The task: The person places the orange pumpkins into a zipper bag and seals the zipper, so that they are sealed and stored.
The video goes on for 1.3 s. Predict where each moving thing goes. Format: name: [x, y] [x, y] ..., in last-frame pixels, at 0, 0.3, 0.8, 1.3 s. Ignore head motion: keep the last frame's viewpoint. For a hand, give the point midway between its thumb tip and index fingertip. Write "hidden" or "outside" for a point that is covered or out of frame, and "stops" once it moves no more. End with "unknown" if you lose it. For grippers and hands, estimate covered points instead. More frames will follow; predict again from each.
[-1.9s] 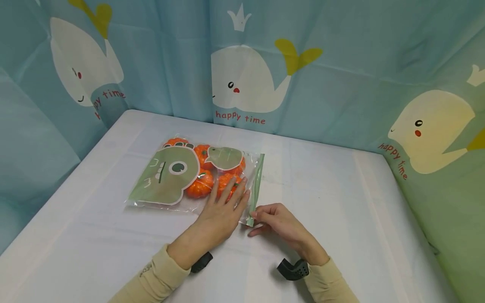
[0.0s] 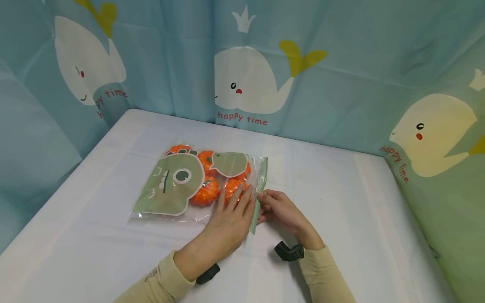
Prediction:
left hand: [250, 213] [250, 214] [250, 218] [252, 226]
right hand: [257, 201] [258, 198] [259, 190] [263, 183]

